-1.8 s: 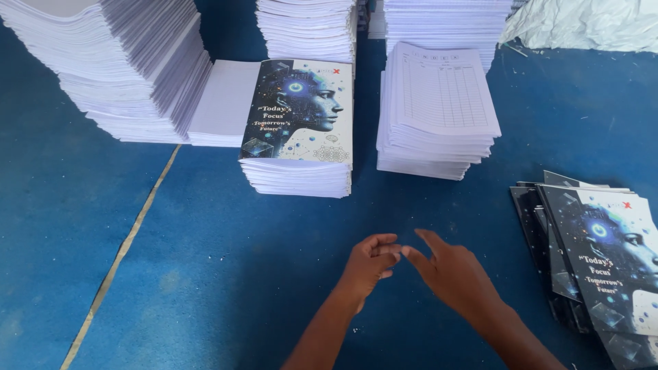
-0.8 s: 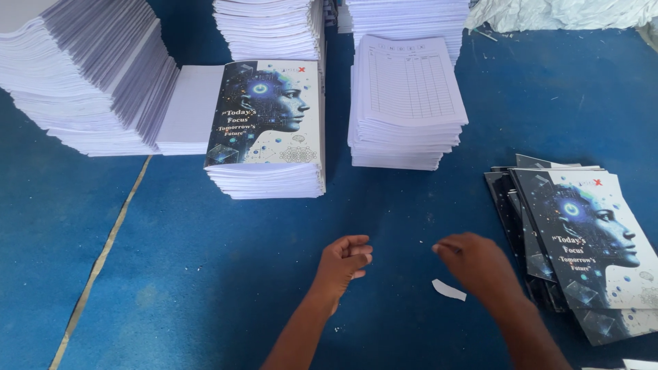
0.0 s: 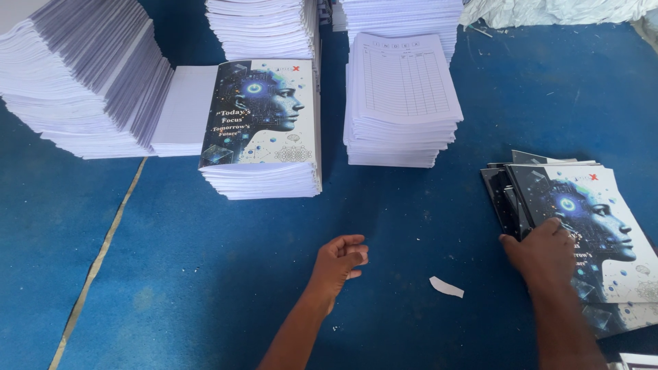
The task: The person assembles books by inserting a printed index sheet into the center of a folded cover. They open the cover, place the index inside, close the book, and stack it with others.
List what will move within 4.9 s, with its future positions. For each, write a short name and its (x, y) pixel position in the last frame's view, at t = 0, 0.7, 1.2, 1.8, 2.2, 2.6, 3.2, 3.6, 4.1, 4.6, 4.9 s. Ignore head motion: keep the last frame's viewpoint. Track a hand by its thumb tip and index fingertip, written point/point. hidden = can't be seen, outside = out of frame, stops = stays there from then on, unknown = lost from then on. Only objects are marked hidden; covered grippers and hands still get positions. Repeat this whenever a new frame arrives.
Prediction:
folded book cover printed with a blue face: (583, 232) (566, 236) (533, 233) (482, 242) (453, 249) (447, 250) (431, 252) (434, 249) (442, 248) (450, 249) (452, 249)
left hand: (362, 255)/(363, 238) (358, 266)/(362, 241) (358, 267)/(363, 243) (376, 265)/(378, 254) (385, 277)/(381, 262) (396, 285)/(399, 279) (393, 294)/(392, 289) (388, 290)/(391, 286) (398, 296)/(391, 275) (390, 291)/(385, 277) (388, 280)/(387, 274)
right hand: (501, 239)/(560, 220) (516, 242)/(529, 233) (477, 230)/(493, 223) (419, 244)/(431, 239) (402, 250)/(411, 246) (394, 255)/(405, 252) (426, 243)/(438, 235) (464, 240)/(478, 256) (472, 244)/(490, 245) (487, 242)/(500, 244) (485, 242)/(495, 245)

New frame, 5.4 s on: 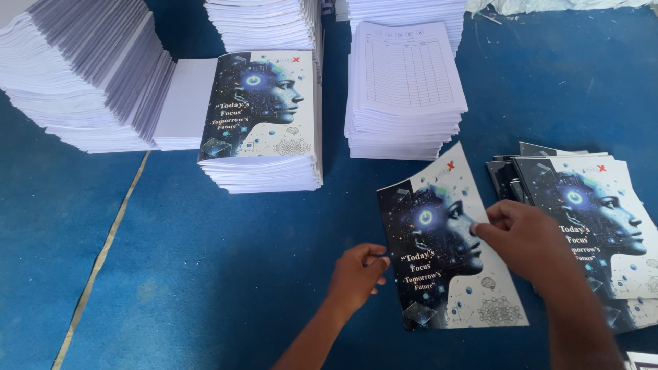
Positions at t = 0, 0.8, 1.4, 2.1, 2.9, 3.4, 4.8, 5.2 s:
folded book cover printed with a blue face: (448, 243) (427, 254) (407, 256) (394, 257) (393, 259) (390, 262) (385, 262) (383, 262)
left hand: (386, 259)/(383, 250) (376, 229)/(380, 234) (352, 206)/(364, 208) (319, 219)/(310, 194) (305, 227)/(294, 226) (298, 245)/(282, 230) (386, 257)/(369, 246) (422, 263)/(393, 246)
right hand: (475, 231)/(486, 230) (414, 218)/(419, 231) (380, 241)/(385, 236) (380, 249)/(391, 237) (386, 263)/(400, 235) (385, 268)/(399, 227) (395, 268)/(400, 234) (394, 267)/(397, 240)

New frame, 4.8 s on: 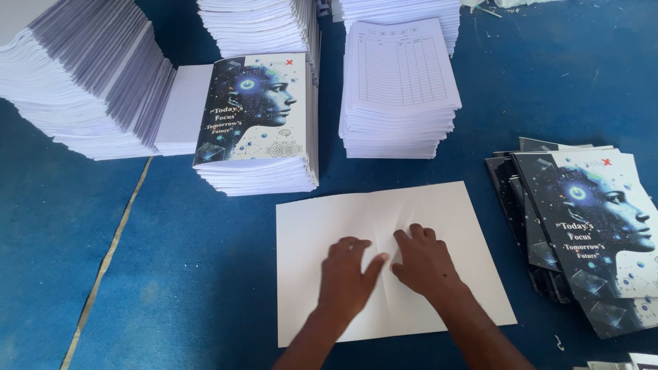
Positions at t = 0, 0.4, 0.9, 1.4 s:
left hand: (385, 257)/(369, 246) (420, 263)/(392, 246) (387, 162)/(373, 150) (346, 100)/(343, 91)

